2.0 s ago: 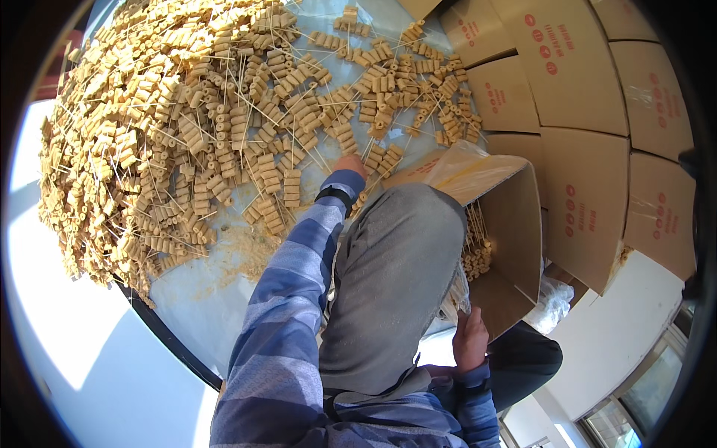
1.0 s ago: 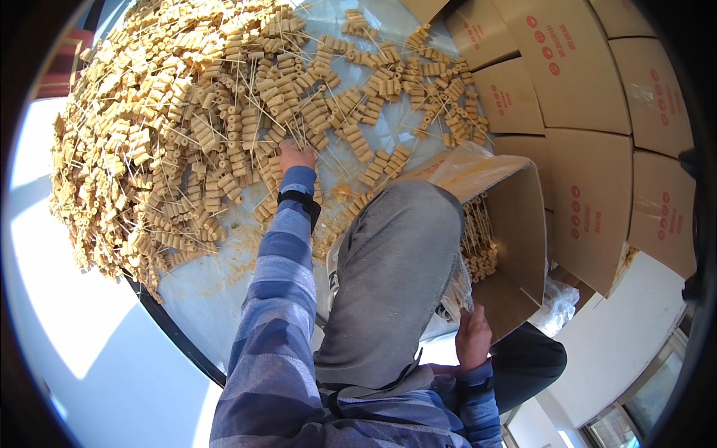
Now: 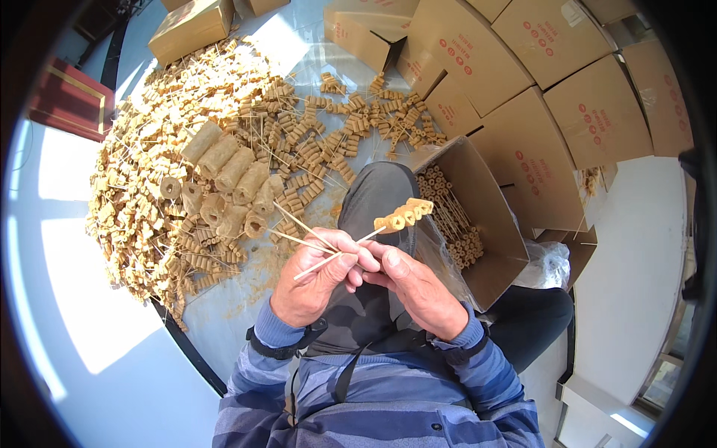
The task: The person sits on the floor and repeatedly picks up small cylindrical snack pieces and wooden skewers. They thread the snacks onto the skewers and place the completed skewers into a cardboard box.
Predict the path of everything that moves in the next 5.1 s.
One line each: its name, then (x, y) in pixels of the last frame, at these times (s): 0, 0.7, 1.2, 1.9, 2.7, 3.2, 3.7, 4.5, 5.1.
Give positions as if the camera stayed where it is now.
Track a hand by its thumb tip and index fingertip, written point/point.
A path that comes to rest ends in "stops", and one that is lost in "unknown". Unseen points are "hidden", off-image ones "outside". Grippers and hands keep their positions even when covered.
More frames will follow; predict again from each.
bunch of snack skewers: (230, 179) (416, 245) (506, 222) (470, 215) (471, 226) (468, 228) (466, 265) (500, 292) (501, 292)
left hand: (350, 257)/(354, 247) (422, 332)/(418, 350) (296, 220)/(295, 220) (296, 223)/(295, 218) (318, 229)/(306, 233) (315, 221)/(315, 222) (437, 324)/(437, 323) (491, 283)/(492, 249) (465, 265)/(487, 241)
right hand: (392, 250)/(359, 243) (415, 297)/(388, 288) (488, 252)/(471, 247) (459, 248)/(443, 246) (459, 260)/(443, 258) (448, 260)/(428, 263) (448, 305)/(426, 293) (479, 324)/(452, 329) (507, 324)/(475, 344)

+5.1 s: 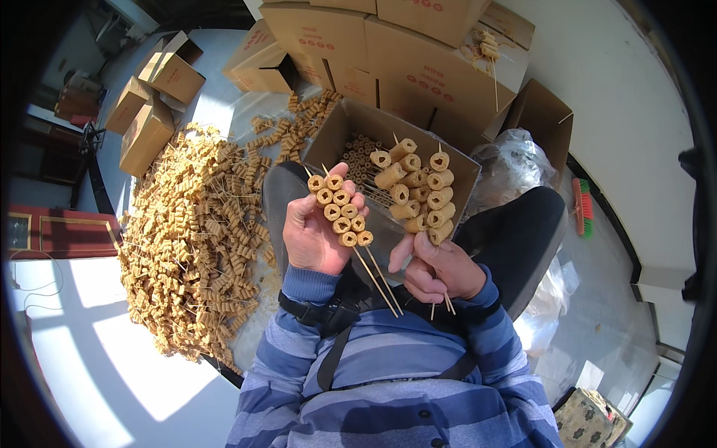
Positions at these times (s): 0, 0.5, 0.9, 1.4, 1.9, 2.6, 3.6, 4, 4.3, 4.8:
bunch of snack skewers: (383, 202) (365, 218) (338, 214) (350, 211) (350, 214) (401, 175) (386, 208) stops
left hand: (309, 195)/(345, 166) (312, 206)/(357, 187) (295, 195)/(347, 178) (301, 197)/(350, 182) (304, 204)/(362, 182) (391, 197)/(420, 147) (375, 219)/(392, 192) (372, 212)/(398, 190) stops
right hand: (417, 232)/(391, 268) (390, 253)/(376, 296) (400, 234)/(387, 259) (390, 231)/(395, 221) (375, 244)/(375, 238) (429, 239)/(425, 235) (417, 242)/(418, 235) (423, 219)/(423, 215) (407, 203)/(410, 207) (400, 202)/(407, 192)

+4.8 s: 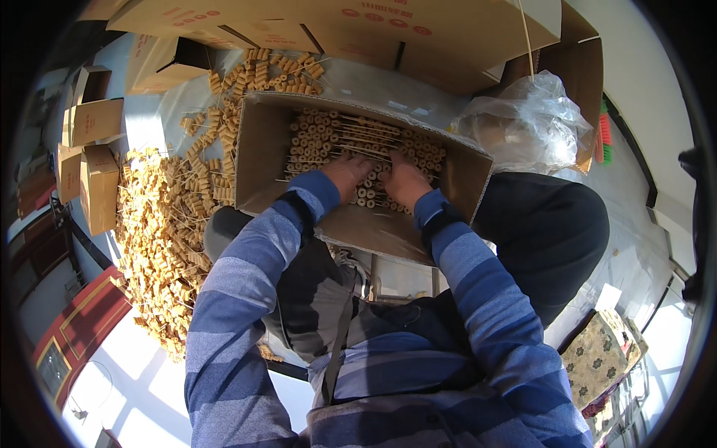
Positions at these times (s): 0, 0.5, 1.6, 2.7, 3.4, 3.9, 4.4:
bunch of snack skewers: (367, 187) (363, 186) (375, 172) hidden hidden hidden hidden
bunch of snack skewers: hidden hidden hidden (288, 214) (269, 234) (274, 222) (272, 221)
left hand: (349, 190)/(372, 160) (344, 191)/(356, 161) (252, 288)/(237, 275) (284, 234)/(280, 234) (289, 244)/(291, 248) (282, 250)/(274, 244) (294, 237)/(278, 237)
right hand: (383, 176)/(389, 157) (382, 183)/(381, 169) (395, 166)/(396, 156) (433, 166)/(432, 149) (418, 189)/(419, 174) (422, 192)/(421, 178) (419, 197)/(418, 185)

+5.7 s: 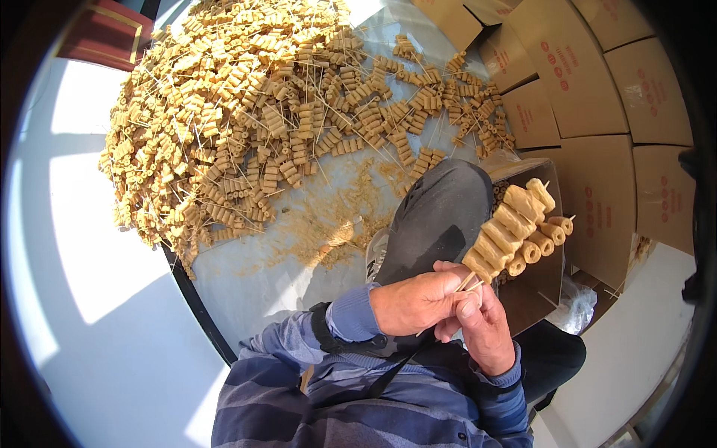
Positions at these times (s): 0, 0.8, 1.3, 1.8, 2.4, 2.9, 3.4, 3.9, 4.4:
bunch of snack skewers: (518, 230) (566, 266) (562, 264) (538, 254) (556, 321) (536, 348) (522, 350) (520, 350) (509, 332)
left hand: (467, 292)/(473, 300) (342, 115)/(316, 119) (343, 133)/(343, 144) (456, 286)/(453, 293) (515, 353)/(516, 287) (546, 374)/(549, 292) (527, 355)/(538, 309) (524, 334)/(532, 308) (518, 317)/(534, 294)
right hand: (471, 295)/(452, 269) (544, 292)/(528, 289) (533, 288)/(520, 285) (518, 281)/(484, 268) (525, 352)/(506, 362) (507, 371)/(475, 377) (491, 376)/(464, 379) (493, 385)/(458, 375) (514, 362)/(488, 352)

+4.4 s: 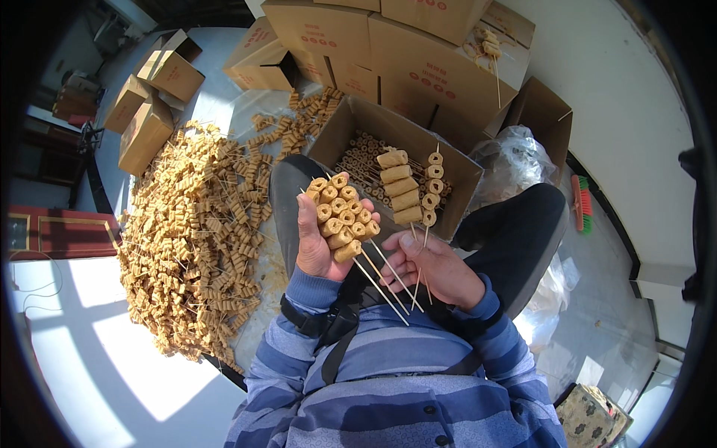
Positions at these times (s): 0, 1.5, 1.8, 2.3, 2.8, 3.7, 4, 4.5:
bunch of snack skewers: (350, 216) (360, 200) (356, 199) (354, 194) (357, 149) (407, 179) (402, 182) (393, 182)
left hand: (290, 197)/(348, 176) (297, 187)/(367, 166) (310, 191)/(367, 167) (329, 216)/(357, 181) (352, 159)/(357, 130) (392, 190)/(423, 166) (387, 187)/(418, 168) (382, 190)/(409, 165)
right hand: (407, 237)/(384, 249) (396, 240)/(406, 222) (339, 265)/(366, 174) (345, 234)/(358, 179) (378, 232)/(395, 189) (397, 243)/(399, 231) (396, 245)/(397, 239) (394, 247)/(395, 238)

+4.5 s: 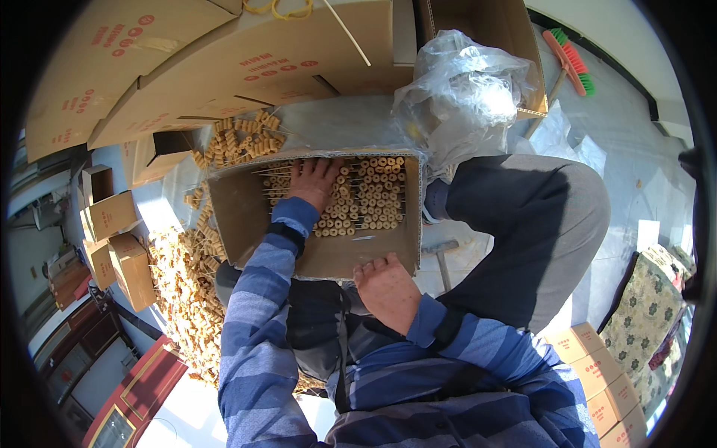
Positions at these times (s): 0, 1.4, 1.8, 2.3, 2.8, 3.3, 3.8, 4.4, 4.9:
bunch of snack skewers: (334, 188) (308, 212) hidden hidden hidden hidden hidden hidden hidden
bunch of snack skewers: hidden (278, 266) (278, 266) (277, 269) (257, 254) (258, 284) (223, 359) (217, 389) (226, 379)
left hand: (330, 200)/(339, 157) (273, 321)/(270, 319) (305, 279)/(310, 280) (312, 261)/(318, 261) (275, 228)/(285, 233) (293, 273)/(305, 273) (261, 343)/(274, 341) (308, 383)/(333, 380) (314, 376)/(342, 370)
right hand: (367, 287)/(365, 271) (388, 250)/(375, 237) (394, 249)/(383, 234) (392, 253)/(381, 239) (398, 256)/(386, 243) (399, 250)/(390, 238) (332, 283)/(322, 264) (270, 377)/(272, 369) (274, 362)/(279, 361)

